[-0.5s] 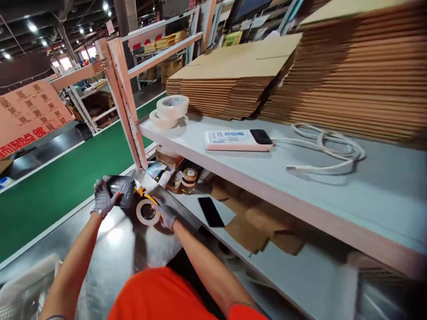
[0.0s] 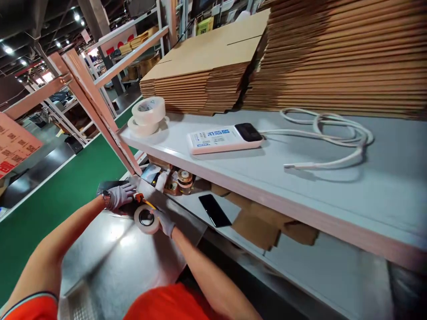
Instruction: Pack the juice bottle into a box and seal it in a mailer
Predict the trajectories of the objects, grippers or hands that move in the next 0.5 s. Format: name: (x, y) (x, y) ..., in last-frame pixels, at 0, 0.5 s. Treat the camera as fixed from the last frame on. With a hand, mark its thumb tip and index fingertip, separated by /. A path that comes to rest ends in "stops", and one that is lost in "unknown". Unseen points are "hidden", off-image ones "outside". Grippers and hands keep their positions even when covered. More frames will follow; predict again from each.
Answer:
black plastic mailer package: (116, 197) (109, 224)
tape roll with orange dispenser: (146, 217) (151, 260)
left hand: (125, 216)/(134, 203) (113, 198)/(108, 187)
right hand: (150, 210)/(149, 209) (153, 246)/(150, 247)

